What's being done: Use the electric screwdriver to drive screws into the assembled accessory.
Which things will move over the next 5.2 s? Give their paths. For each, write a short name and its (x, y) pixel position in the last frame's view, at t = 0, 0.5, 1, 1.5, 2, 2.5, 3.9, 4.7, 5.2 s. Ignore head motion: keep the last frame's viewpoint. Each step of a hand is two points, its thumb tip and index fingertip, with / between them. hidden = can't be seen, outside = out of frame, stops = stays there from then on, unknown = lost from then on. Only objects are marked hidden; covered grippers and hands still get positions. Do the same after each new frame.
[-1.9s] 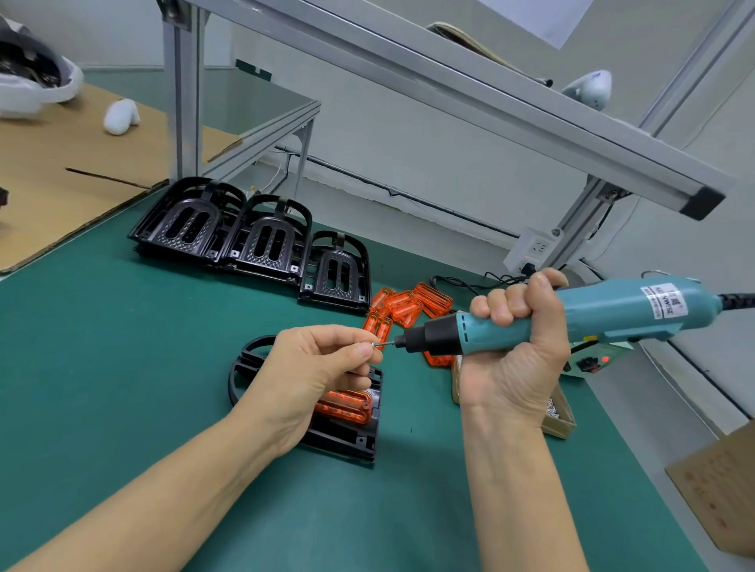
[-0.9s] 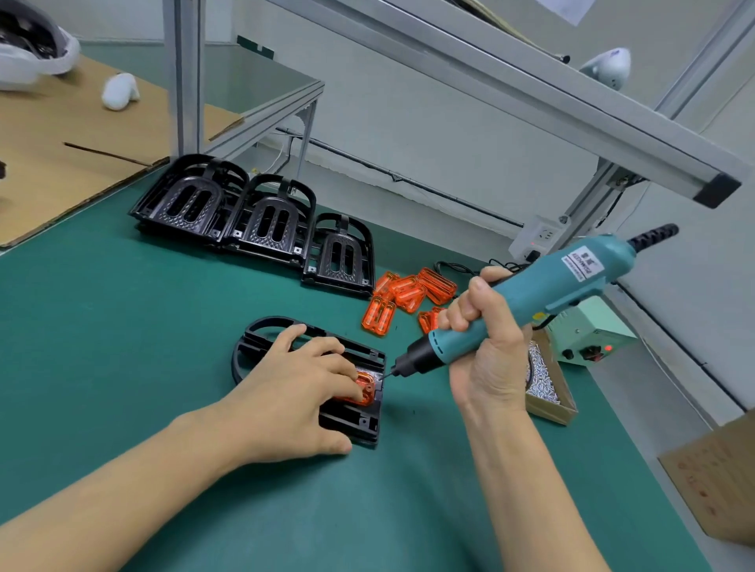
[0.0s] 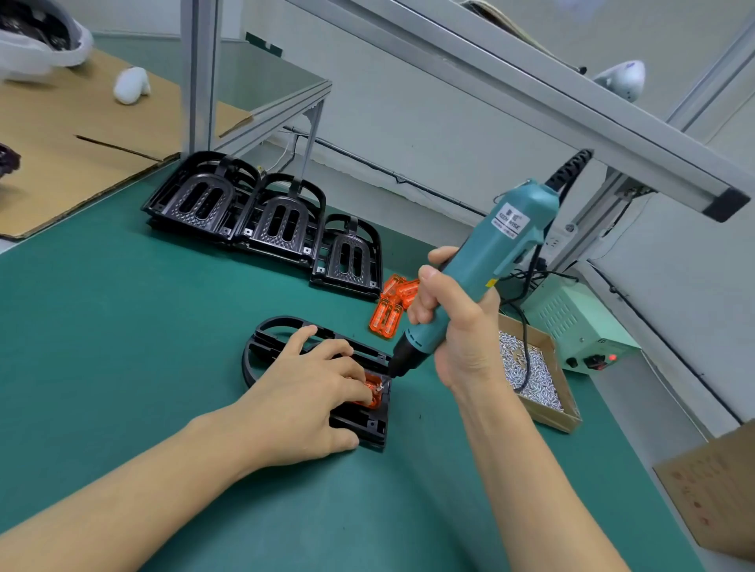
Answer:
teal electric screwdriver: (474, 271) (471, 273) (470, 279) (549, 290) (692, 333) (712, 363) (689, 355) (595, 305) (587, 305)
small silver screw: hidden hidden hidden hidden hidden hidden (456, 333) (390, 338) (387, 338)
left hand: (370, 428)/(387, 384) (369, 431)/(386, 387) (370, 433)/(385, 390) (370, 436)/(384, 393) (461, 356)/(460, 343) (486, 362)/(485, 364) (459, 343)/(457, 337) (384, 348)/(393, 338) (381, 350)/(390, 339)
right hand: (416, 273)/(428, 262) (413, 276)/(427, 261) (404, 287)/(424, 287) (486, 277)/(504, 265) (617, 296)/(638, 300) (646, 321)/(666, 332) (630, 312)/(649, 320) (541, 261)/(563, 270) (531, 267)/(550, 268)

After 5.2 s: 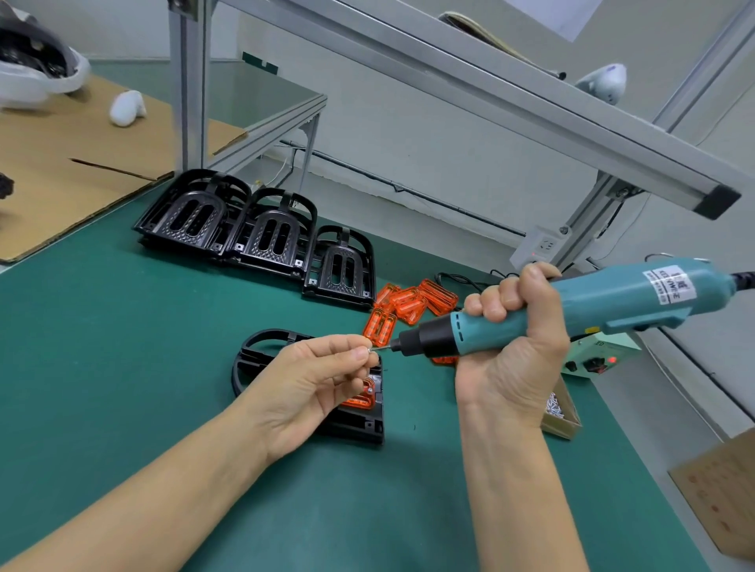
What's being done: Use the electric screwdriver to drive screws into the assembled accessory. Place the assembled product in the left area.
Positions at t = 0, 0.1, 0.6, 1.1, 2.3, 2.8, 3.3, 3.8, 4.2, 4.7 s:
teal electric screwdriver: (570, 309) (569, 310) (541, 307) (439, 285) (390, 260) (386, 260) (393, 267) (462, 269) (527, 313) (463, 403)
small silver screw: (374, 349) (375, 348) (361, 355) (322, 375) (309, 377) hidden hidden hidden hidden hidden
left hand: (368, 361)/(377, 350) (370, 361)/(377, 352) (339, 366)/(330, 303) (327, 426)/(326, 348) (322, 426)/(319, 368) (323, 425)/(319, 358) (321, 427)/(318, 356) (319, 430)/(315, 365) (319, 437)/(325, 317) (305, 437)/(329, 323)
right hand: (513, 273)/(531, 273) (510, 274)/(528, 274) (490, 270)/(510, 273) (394, 274)/(409, 269) (347, 271)/(361, 253) (342, 270)/(356, 265) (340, 280)/(354, 270) (411, 253)/(426, 245) (497, 293)/(509, 299) (423, 394)/(453, 386)

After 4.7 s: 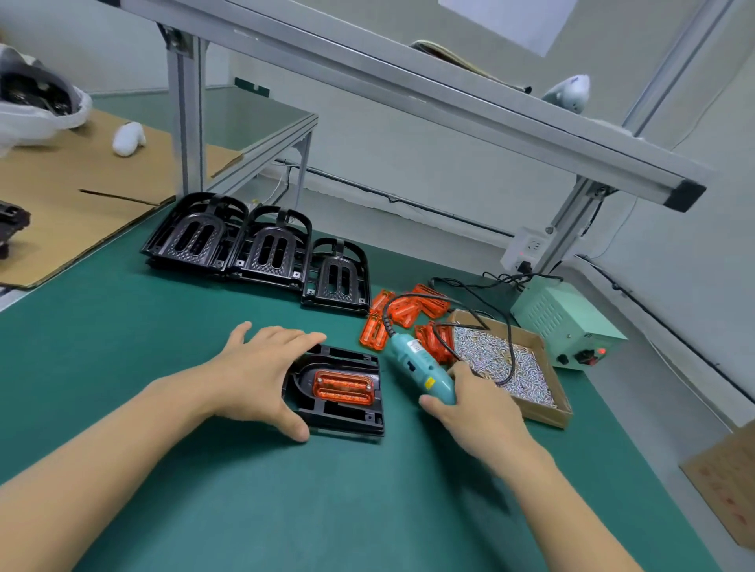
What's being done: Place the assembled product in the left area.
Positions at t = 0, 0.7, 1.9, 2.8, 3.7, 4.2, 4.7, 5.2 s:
black base with orange insert: (316, 387) (322, 375) (212, 321) outside outside outside outside outside
left hand: (309, 436)/(328, 329) (305, 427)/(340, 314) (206, 325)/(156, 259) outside outside outside outside outside
right hand: (419, 391)/(448, 382) (416, 376)/(446, 373) (261, 334)/(261, 300) outside outside outside outside outside

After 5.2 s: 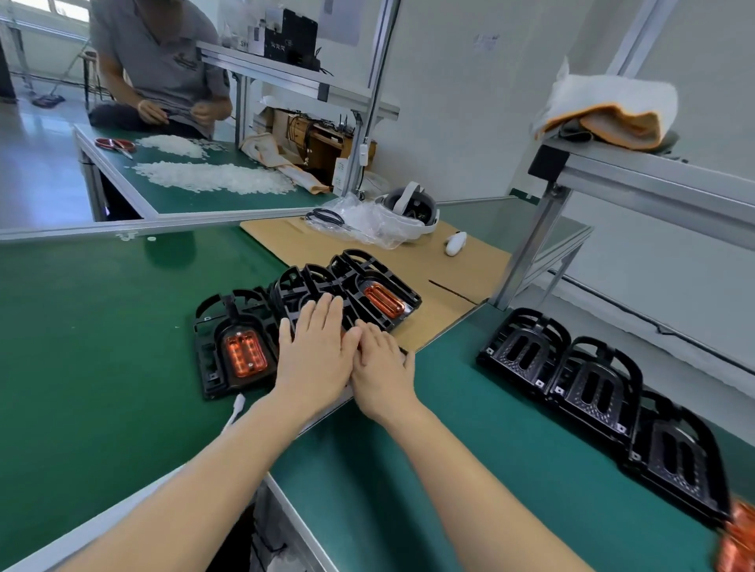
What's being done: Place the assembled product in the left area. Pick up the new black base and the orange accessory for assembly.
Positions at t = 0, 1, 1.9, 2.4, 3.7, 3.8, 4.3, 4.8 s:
black plastic base: (597, 384) (597, 384) (597, 384) (605, 383) (696, 551) (696, 556) outside outside
left hand: (349, 322)/(335, 288) (543, 414)/(545, 373) (573, 430)/(593, 431) (616, 429)/(619, 412) (627, 502)/(630, 477) (628, 507)/(634, 480) (600, 517)/(576, 458) (615, 495)/(600, 462)
right hand: (353, 340)/(356, 315) (568, 424)/(580, 391) (645, 464)/(653, 433) (644, 443)/(642, 411) outside outside outside (751, 567)/(739, 553)

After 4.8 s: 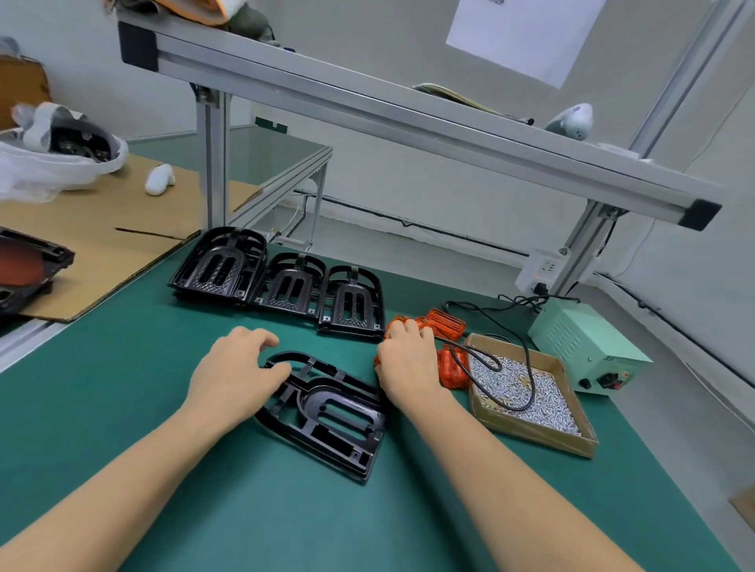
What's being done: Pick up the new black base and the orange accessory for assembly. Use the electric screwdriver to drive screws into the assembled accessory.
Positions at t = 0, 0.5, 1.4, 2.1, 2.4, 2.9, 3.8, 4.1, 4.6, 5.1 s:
teal electric screwdriver: (470, 435) (470, 435) (470, 435) (470, 435) (470, 435) (470, 435) (470, 435) (456, 426) (448, 429) (556, 378)
black plastic base: (321, 413) (324, 420) (324, 420) (320, 418) (315, 415) (322, 426) (325, 426) (326, 421) (331, 426) (327, 418)
orange plastic accessory: (382, 357) (346, 350) (349, 344) (352, 398) (345, 415) (346, 418) (345, 423) (347, 421) (356, 426) (358, 418)
left hand: (286, 356)/(278, 336) (329, 316)/(334, 324) (329, 345)/(336, 324) (304, 360)/(330, 345) (299, 386)/(332, 376) (311, 393)/(329, 391) (331, 399)/(335, 398) (336, 396)/(335, 401) (331, 393)/(338, 391) (404, 367)/(411, 362)
right hand: (386, 354)/(384, 349) (361, 358)/(362, 357) (379, 343)/(377, 337) (372, 388)/(366, 390) (364, 396)/(357, 396) (363, 392)/(353, 393) (361, 436)/(358, 409) (432, 421)/(439, 385) (444, 443)/(456, 418) (532, 377)/(531, 350)

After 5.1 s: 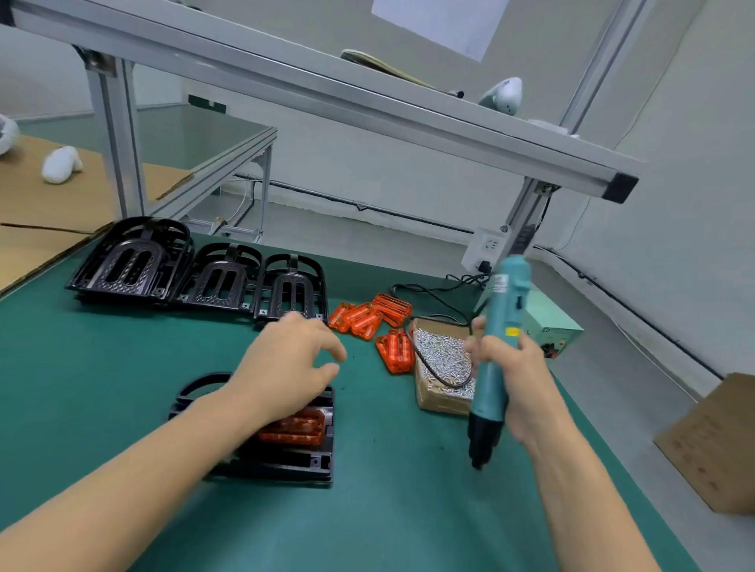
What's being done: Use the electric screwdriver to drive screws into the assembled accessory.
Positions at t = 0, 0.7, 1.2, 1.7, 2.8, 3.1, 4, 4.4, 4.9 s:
teal electric screwdriver: (498, 354) (616, 316) (584, 317) (592, 320) (461, 294) (464, 294) (446, 319) (411, 327) (382, 312)
small silver screw: hidden hidden hidden hidden (311, 346) (315, 350) (304, 376) (312, 417) (308, 423)
left hand: (342, 358)/(350, 352) (434, 389)/(429, 381) (443, 381)/(444, 381) (444, 366)/(448, 372) (309, 352)/(318, 353) (311, 356)/(320, 356) (288, 380)/(297, 354) (317, 464)/(318, 431) (317, 459)/(321, 431)
right hand: (469, 357)/(468, 330) (571, 297)/(589, 281) (539, 294)/(561, 293) (544, 298)/(569, 299) (452, 258)/(469, 261) (451, 261)/(468, 261) (432, 286)/(448, 291) (391, 311)/(405, 307) (357, 308)/(370, 303)

